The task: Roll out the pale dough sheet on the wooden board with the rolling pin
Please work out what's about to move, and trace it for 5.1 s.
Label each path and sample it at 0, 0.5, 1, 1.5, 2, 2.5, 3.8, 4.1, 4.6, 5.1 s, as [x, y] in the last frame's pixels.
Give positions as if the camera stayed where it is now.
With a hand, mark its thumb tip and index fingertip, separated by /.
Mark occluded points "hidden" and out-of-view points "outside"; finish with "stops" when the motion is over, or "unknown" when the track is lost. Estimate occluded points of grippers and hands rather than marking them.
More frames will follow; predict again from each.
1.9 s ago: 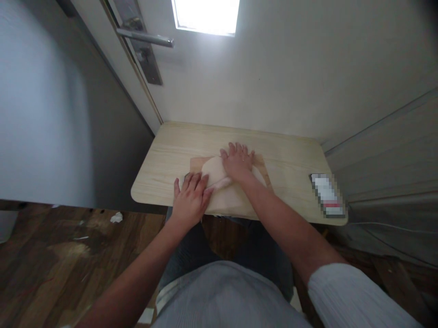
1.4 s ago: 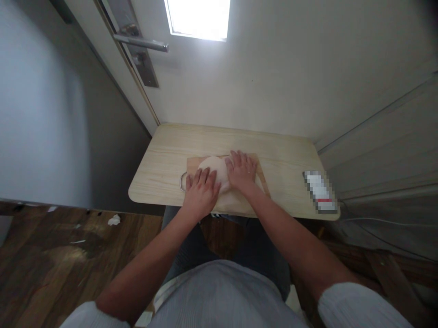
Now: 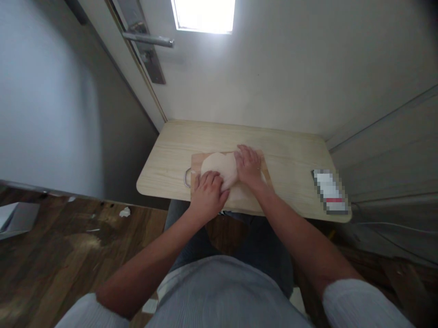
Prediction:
wooden rolling pin: [231, 184] [230, 183] [220, 176] [215, 173] [219, 176] [225, 181] [211, 172] [220, 177] [215, 172] [210, 170]
left hand: [228, 192]/[224, 183] [233, 192]/[226, 175] [224, 184]/[216, 169] [215, 178]/[208, 164] [219, 180]/[210, 165] [226, 188]/[215, 169] [213, 175]/[206, 158] [226, 193]/[216, 173] [223, 189]/[209, 169] [215, 180]/[203, 163]
right hand: [237, 154]/[237, 148] [230, 154]/[231, 145] [218, 146]/[223, 141] [213, 139]/[220, 139] [217, 149]/[220, 144] [227, 158]/[227, 150] [211, 145]/[217, 140] [220, 152]/[223, 146] [212, 147]/[217, 142] [204, 141]/[212, 138]

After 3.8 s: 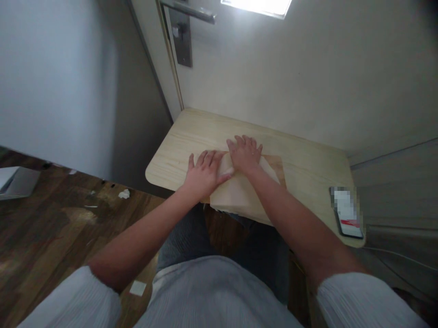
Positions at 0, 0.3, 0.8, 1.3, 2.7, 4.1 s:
wooden rolling pin: [226, 171] [235, 178] [230, 172] [225, 169] [218, 160] [233, 179]
left hand: [229, 175]/[224, 156] [241, 197]/[232, 174] [238, 192]/[225, 168] [231, 180]/[220, 160] [213, 162]/[209, 151] [231, 202]/[228, 181]
right hand: [230, 142]/[236, 138] [239, 151]/[242, 145] [231, 144]/[235, 139] [223, 136]/[230, 134] [209, 123]/[221, 126] [243, 157]/[247, 149]

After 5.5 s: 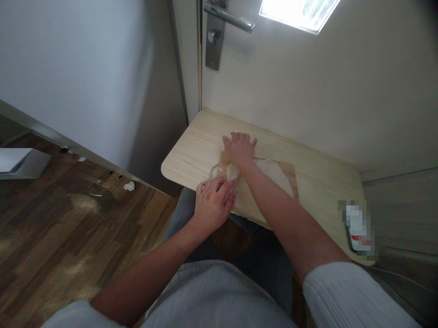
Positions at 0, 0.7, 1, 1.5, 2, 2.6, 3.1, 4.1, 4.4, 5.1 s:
wooden rolling pin: [231, 174] [227, 178] [229, 173] [248, 165] [255, 168] [255, 169] [249, 170] [240, 170] [239, 169] [232, 171]
left hand: [233, 195]/[235, 182] [225, 196]/[216, 191] [222, 191]/[217, 190] [236, 167]/[236, 160] [252, 144]/[250, 145] [262, 146]/[263, 143] [256, 148]/[257, 145] [244, 151]/[247, 147] [242, 151]/[245, 147] [233, 152]/[235, 149]
right hand: [226, 138]/[231, 135] [221, 127]/[227, 131] [232, 128]/[230, 135] [263, 171]/[266, 179] [260, 176]/[267, 179] [259, 174]/[261, 165] [252, 179]/[257, 167] [226, 190]/[245, 171] [216, 194]/[237, 175] [201, 204]/[219, 177]

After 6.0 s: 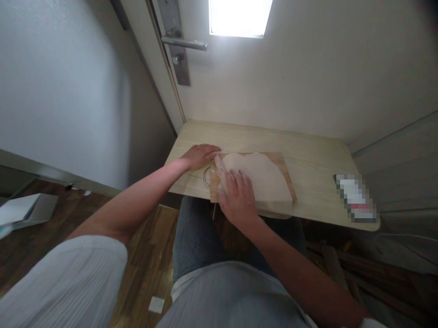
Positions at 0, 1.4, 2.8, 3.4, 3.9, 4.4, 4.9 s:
wooden rolling pin: [222, 172] [231, 175] [222, 177] [215, 176] [219, 172] [276, 175] [272, 171]
left hand: [217, 153]/[220, 151] [241, 147]/[242, 146] [229, 151]/[232, 151] [217, 151]/[220, 151] [214, 147]/[213, 152] [270, 154]/[267, 148] [276, 150]/[275, 142]
right hand: [218, 192]/[225, 175] [230, 193]/[237, 178] [219, 202]/[222, 184] [215, 206]/[211, 188] [225, 200]/[218, 185] [288, 193]/[280, 176] [284, 174]/[286, 167]

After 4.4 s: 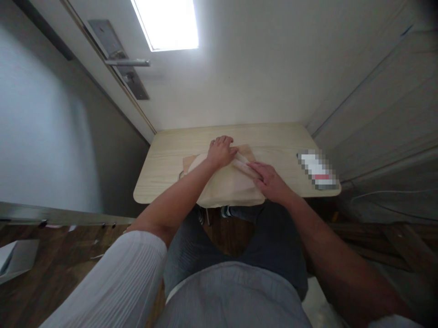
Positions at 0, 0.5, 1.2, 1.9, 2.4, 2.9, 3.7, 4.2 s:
wooden rolling pin: [244, 166] [242, 163] [239, 166] [235, 172] [230, 173] [226, 174] [222, 173] [222, 168]
left hand: [236, 148]/[233, 143] [241, 143]/[240, 136] [239, 147]/[241, 141] [234, 151]/[238, 146] [228, 155]/[232, 149] [222, 160]/[227, 150] [208, 164]/[208, 158] [203, 165]/[202, 160]
right hand: [255, 179]/[247, 166] [251, 164]/[253, 156] [246, 170]/[250, 158] [234, 184]/[244, 168] [224, 194]/[237, 174] [216, 206]/[229, 182] [233, 185]/[234, 175] [235, 175]/[235, 169]

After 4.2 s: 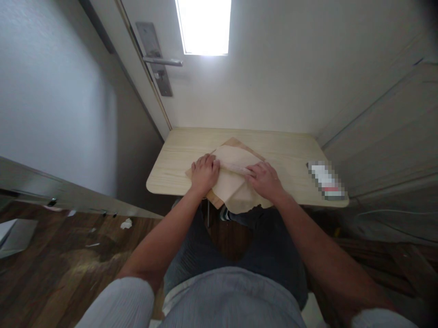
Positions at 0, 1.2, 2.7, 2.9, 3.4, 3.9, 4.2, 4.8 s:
wooden rolling pin: [234, 168] [233, 155] [231, 159] [231, 160] [231, 163] [231, 169] [229, 174] [238, 164]
left hand: [218, 162]/[216, 158] [217, 138]/[216, 136] [223, 148]/[223, 142] [223, 149]/[222, 144] [222, 154]/[221, 148] [220, 163]/[218, 153] [217, 174]/[215, 160] [227, 153]/[224, 144]
right hand: [247, 175]/[246, 170] [243, 161]/[243, 157] [240, 156]/[245, 149] [240, 158]/[246, 150] [238, 167]/[246, 155] [234, 181]/[244, 164] [232, 194]/[241, 177] [250, 172]/[251, 170]

